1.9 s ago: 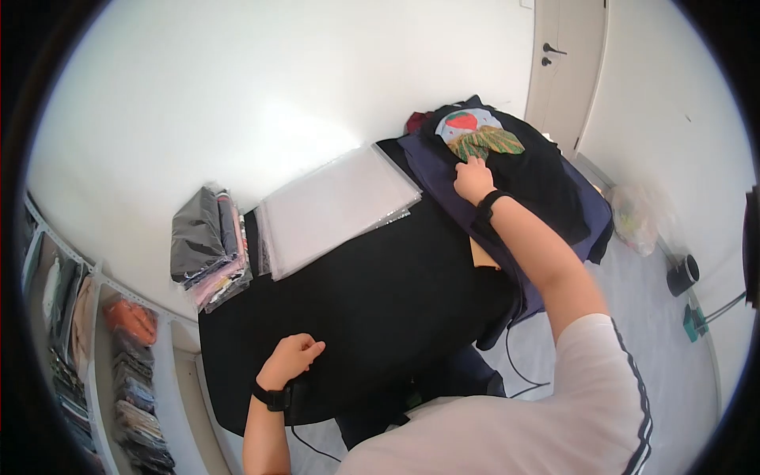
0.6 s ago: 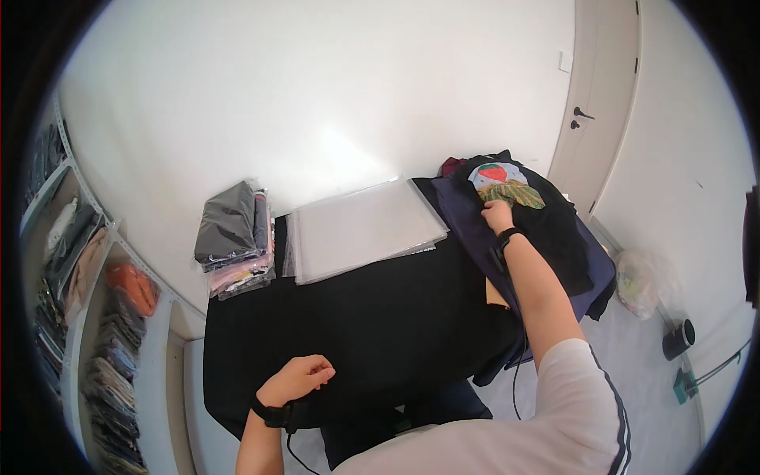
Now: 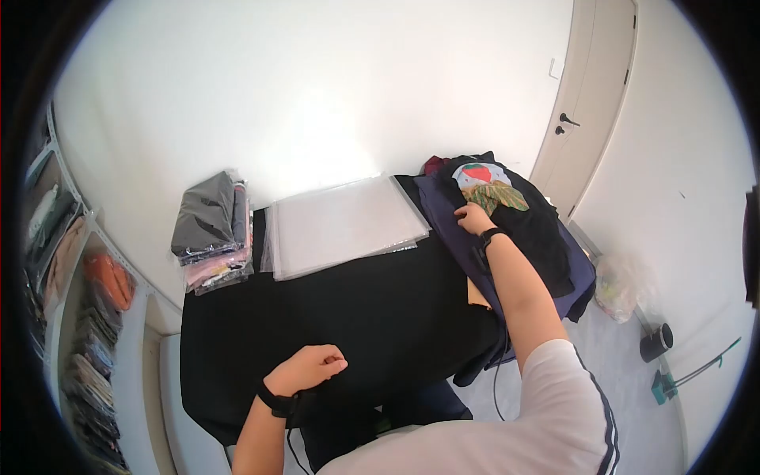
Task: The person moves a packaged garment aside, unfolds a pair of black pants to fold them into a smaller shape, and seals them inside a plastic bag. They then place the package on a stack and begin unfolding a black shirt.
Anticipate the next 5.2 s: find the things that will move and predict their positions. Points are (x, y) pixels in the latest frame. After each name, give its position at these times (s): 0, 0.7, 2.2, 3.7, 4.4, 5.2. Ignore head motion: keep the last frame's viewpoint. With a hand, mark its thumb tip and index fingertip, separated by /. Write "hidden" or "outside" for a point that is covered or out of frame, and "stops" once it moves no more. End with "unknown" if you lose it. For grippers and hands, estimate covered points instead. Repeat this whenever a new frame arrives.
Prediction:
black T-shirt with colorful print: (517, 220) (505, 203) (314, 208) (388, 313) (383, 314) (328, 338)
left hand: (344, 364)/(341, 365) (389, 309)/(388, 305) unknown
right hand: (458, 219)/(457, 211) (514, 113)/(513, 106) (718, 158)/(715, 134) (502, 333)/(502, 342) (513, 326)/(515, 335) (505, 344)/(499, 336)

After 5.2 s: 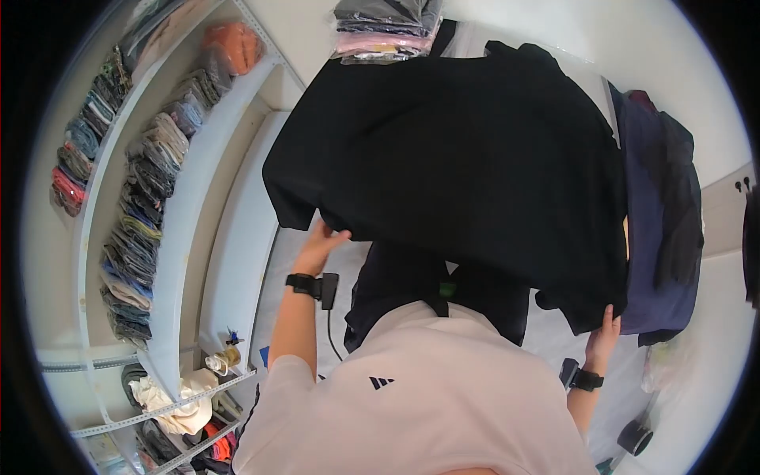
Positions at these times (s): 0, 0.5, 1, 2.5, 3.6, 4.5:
black T-shirt with colorful print: (463, 172) (474, 176) (492, 141) (452, 145) (487, 162) (491, 175)
left hand: (345, 230)/(339, 213) (311, 249)/(311, 253) (293, 80)/(293, 70) (313, 87)/(311, 82) (302, 149)/(304, 139) (332, 122)/(329, 110)
right hand: (611, 306)/(610, 294) (623, 314)/(621, 320) (604, 71)/(606, 81) (541, 59)/(555, 56) (623, 164)/(625, 164) (603, 118)/(607, 117)

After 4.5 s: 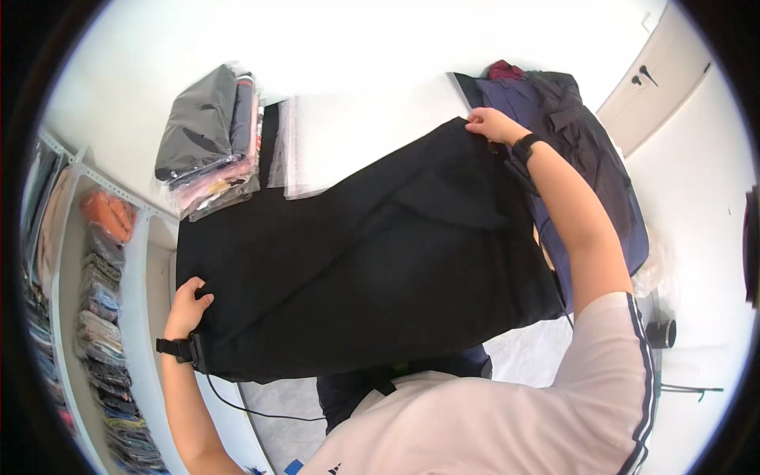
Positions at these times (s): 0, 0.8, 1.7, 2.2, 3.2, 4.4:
black T-shirt with colorful print: (374, 267) (371, 248) (388, 273) (381, 268) (391, 277) (436, 252)
left hand: (210, 299)/(201, 288) (178, 232)/(171, 225) (209, 381)/(205, 375) (241, 379)/(248, 366) (187, 354)/(182, 339) (443, 242)/(463, 231)
right hand: (466, 129)/(471, 124) (477, 127)/(481, 120) (535, 266)/(542, 268) (535, 214)/(535, 201) (552, 191)/(547, 191) (491, 139)/(476, 128)

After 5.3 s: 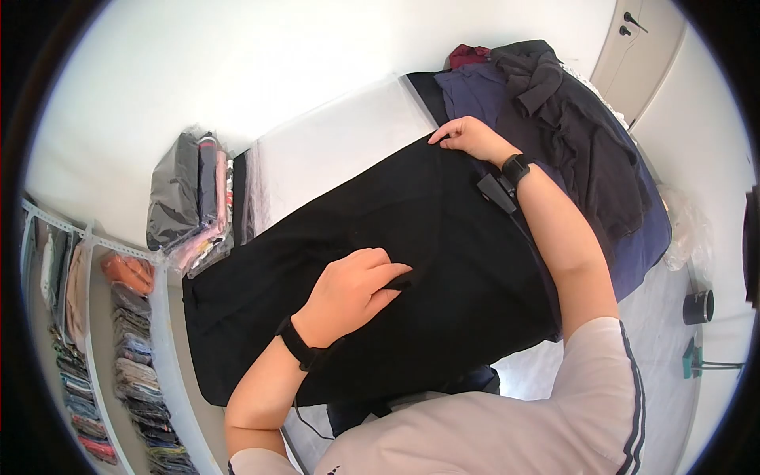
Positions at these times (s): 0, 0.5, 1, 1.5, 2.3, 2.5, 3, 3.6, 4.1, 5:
black T-shirt with colorful print: (392, 291) (379, 283) (365, 288) (365, 288) (335, 303) (347, 300) (341, 303) (314, 320) (313, 320) (309, 322)
left hand: (392, 290)/(402, 268) (310, 228)/(320, 234) (294, 234)/(305, 238) (279, 216)/(289, 216) (261, 249)/(260, 250) (200, 288)/(197, 285) (187, 290)/(188, 291) (187, 288)/(189, 298) (181, 294)/(183, 301) (192, 344)/(191, 345)
right hand: (442, 148)/(430, 140) (438, 144)/(434, 141) (438, 145)/(434, 142) (430, 140)/(433, 141) (432, 142)/(436, 139) (442, 140)/(435, 132) (531, 242)/(523, 235) (539, 248)/(533, 254) (539, 247)/(534, 253) (541, 243)/(536, 247)

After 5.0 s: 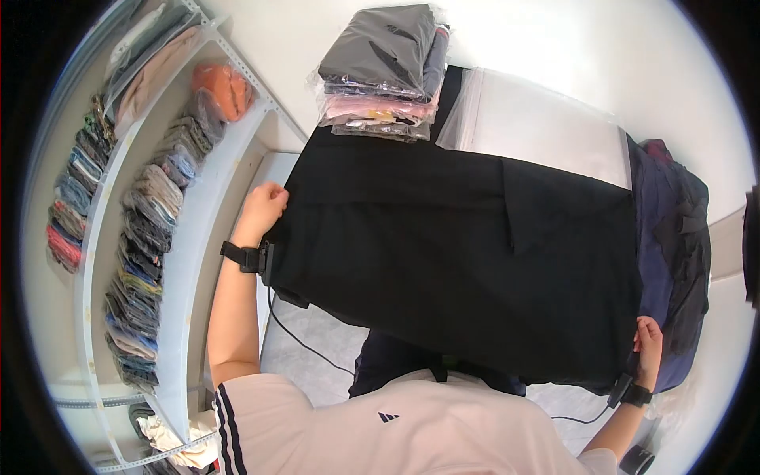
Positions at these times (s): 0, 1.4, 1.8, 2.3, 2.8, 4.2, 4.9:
black T-shirt with colorful print: (457, 261) (488, 285) (506, 321) (491, 277) (517, 279) (544, 272) (554, 279)
left hand: (294, 201)/(288, 200) (317, 346)/(321, 328) (265, 339)/(269, 337) (296, 220)/(309, 216) (433, 278)/(431, 225) (596, 198)/(593, 179) (601, 226)/(620, 213)
right hand: (643, 320)/(637, 320) (587, 393)/(585, 383) (647, 393)/(639, 382) (653, 253)/(639, 248) (600, 292)/(598, 271) (644, 294)/(638, 297) (636, 293)/(641, 295)

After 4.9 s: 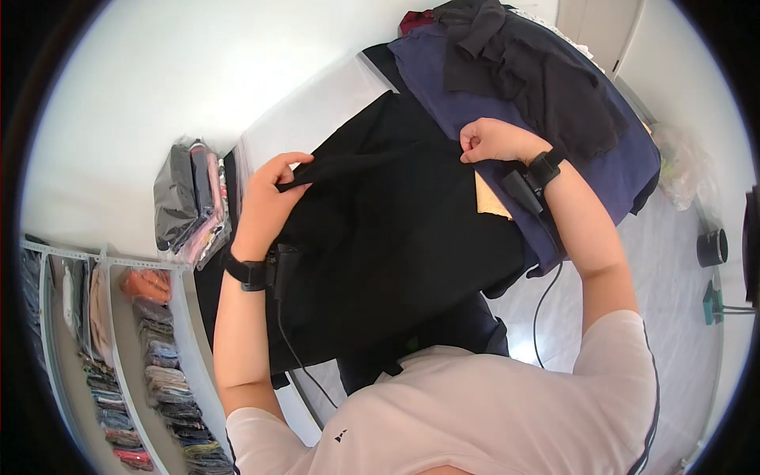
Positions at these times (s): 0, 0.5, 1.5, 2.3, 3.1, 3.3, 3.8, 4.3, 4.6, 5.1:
black T-shirt with colorful print: (362, 237) (357, 239) (337, 258) (335, 259) (336, 259) (334, 260) (338, 257) (333, 257) (314, 274) (307, 284)
left hand: (304, 186)/(305, 159) (301, 258)/(316, 240) (314, 237)/(314, 225) (279, 205)/(282, 207) (280, 200)/(277, 195) (283, 213)/(280, 206) (319, 267)/(320, 259) (328, 296)/(327, 283) (264, 338)/(249, 321) (236, 366)/(229, 368)
right hand: (465, 161)/(474, 156) (468, 160)/(473, 156) (413, 210)/(410, 194) (419, 193)/(437, 172) (419, 194)/(438, 172) (418, 194)/(437, 173) (449, 175)/(446, 170) stops

